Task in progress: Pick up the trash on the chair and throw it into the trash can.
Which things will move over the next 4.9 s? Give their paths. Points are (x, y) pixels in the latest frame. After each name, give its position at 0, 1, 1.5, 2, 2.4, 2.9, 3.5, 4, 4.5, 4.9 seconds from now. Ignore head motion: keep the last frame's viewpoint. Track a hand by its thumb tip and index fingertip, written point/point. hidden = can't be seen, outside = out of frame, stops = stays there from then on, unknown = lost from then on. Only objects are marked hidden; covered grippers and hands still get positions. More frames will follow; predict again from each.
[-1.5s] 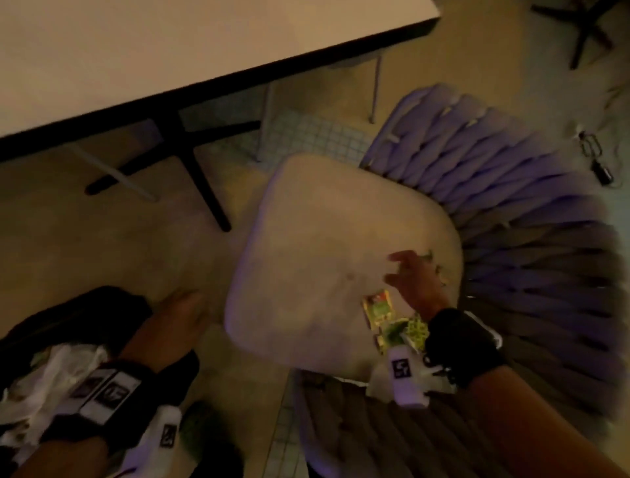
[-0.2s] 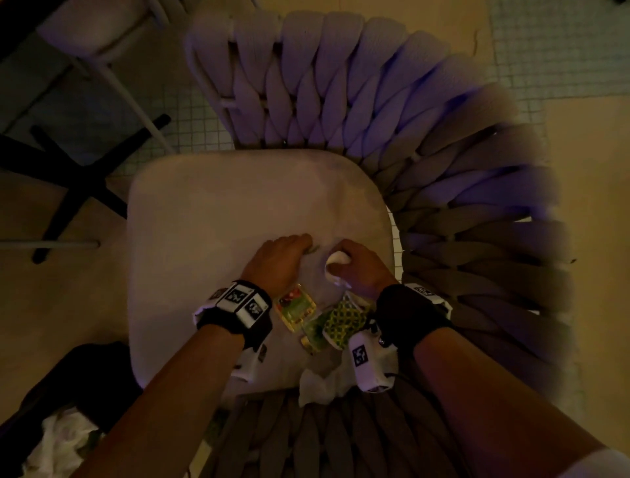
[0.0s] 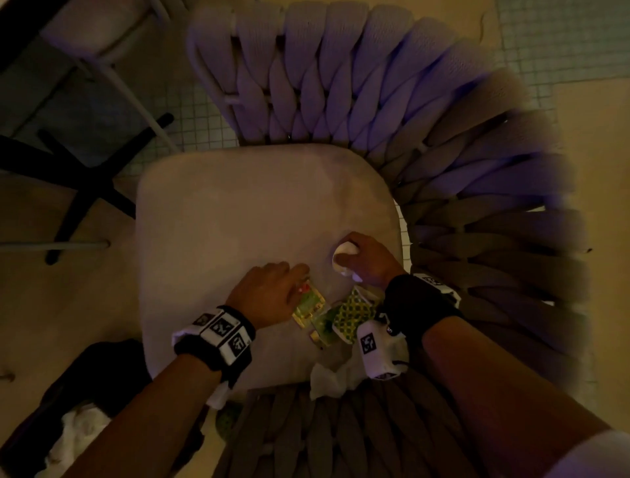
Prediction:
crumpled white paper cup: (345, 258) (342, 256) (114, 409) (138, 461) stops
yellow-green snack packet with red mark: (308, 303) (188, 318) outside outside hidden hidden hidden hidden hidden hidden
green snack wrapper: (325, 328) (325, 328) (325, 328) (325, 328) (325, 328) (325, 328) (325, 328) (330, 326) (338, 346) (303, 353)
green patterned paper cup: (353, 314) (353, 314) (353, 314) (353, 314) (353, 314) (353, 314) (352, 313) (363, 274) (361, 265) (362, 267)
left hand: (302, 291)/(310, 274) (171, 318)/(167, 290) outside outside outside (104, 401)/(110, 383) (328, 332)/(329, 292) (321, 313)/(326, 297) (321, 340)/(325, 341) (294, 331)/(315, 315)
right hand: (336, 257)/(338, 252) (316, 259)/(318, 256) (23, 452)/(38, 435) outside (72, 477)/(101, 452) (111, 369)/(103, 366) (356, 300)/(362, 285) (371, 270)/(372, 274) (372, 262)/(369, 265) (373, 265)/(369, 267)

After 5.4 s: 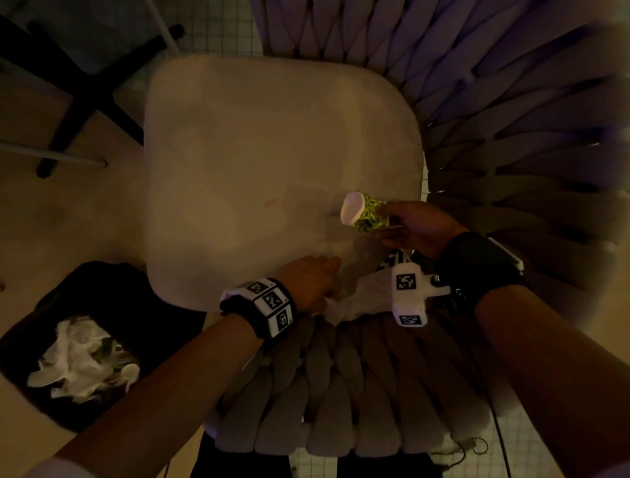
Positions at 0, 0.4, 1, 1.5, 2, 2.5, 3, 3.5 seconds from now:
green snack wrapper: (262, 281) (223, 281) hidden hidden hidden hidden hidden (75, 428)
green patterned paper cup: (364, 212) (349, 215) (330, 254) (374, 274) (390, 279) (350, 233) (118, 261) (80, 388)
white tissue: (360, 299) (290, 253) (150, 274) (207, 243) (226, 251) (201, 251) (67, 309) (45, 395)
black-and-white striped paper cup: (396, 259) hidden hidden hidden hidden (360, 252) (135, 270) (95, 382)
left hand: (326, 306)/(331, 292) (242, 243)/(267, 251) (133, 287)/(137, 290) (223, 249)/(214, 237) (221, 260)/(216, 246) (198, 256)/(194, 253) (41, 331)/(58, 310) (27, 412)/(23, 397)
right hand: (377, 208)/(371, 211) (362, 209)/(358, 212) (327, 231)/(334, 234) (376, 260)/(384, 261) (383, 264)/(391, 260) (352, 229)/(355, 235) (93, 258)/(91, 257) (46, 389)/(53, 386)

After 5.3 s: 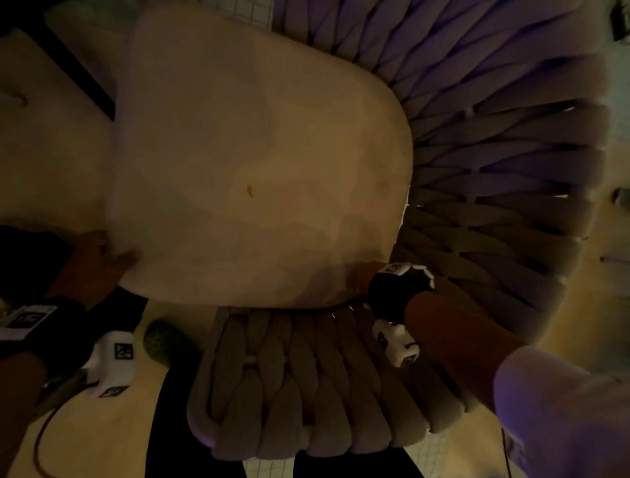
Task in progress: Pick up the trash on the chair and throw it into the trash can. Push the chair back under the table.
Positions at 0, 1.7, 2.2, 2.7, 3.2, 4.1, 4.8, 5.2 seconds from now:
woven-back chair with beige cushion: (330, 187) (330, 187) (330, 187) (330, 187) (330, 187) (274, 191) (236, 216) (175, 177)

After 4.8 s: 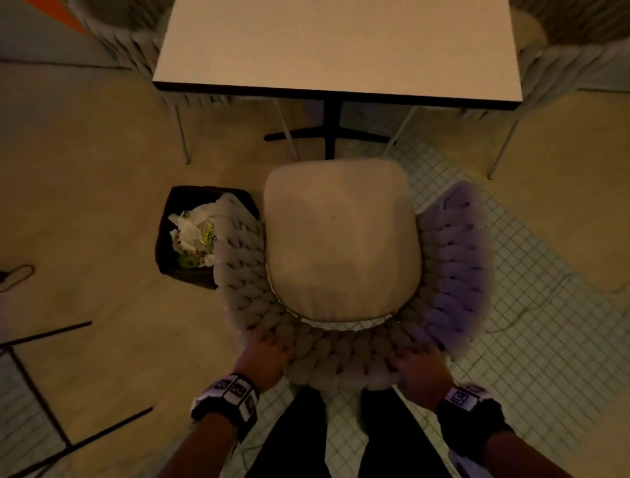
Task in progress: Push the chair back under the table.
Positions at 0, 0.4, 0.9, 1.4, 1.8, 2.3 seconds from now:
woven-back chair with beige cushion: (345, 268) (332, 223) (330, 208) stops
left hand: (258, 401)/(271, 380) (232, 292)/(251, 282) (232, 260)/(245, 245) (258, 268)/(256, 249) (267, 258)/(267, 246) (270, 255)/(264, 250)
right hand: (405, 392)/(399, 377) (357, 305)/(354, 300) (341, 270)/(340, 262) (343, 272)/(344, 255) (343, 262)/(344, 256) (347, 270)/(347, 257)

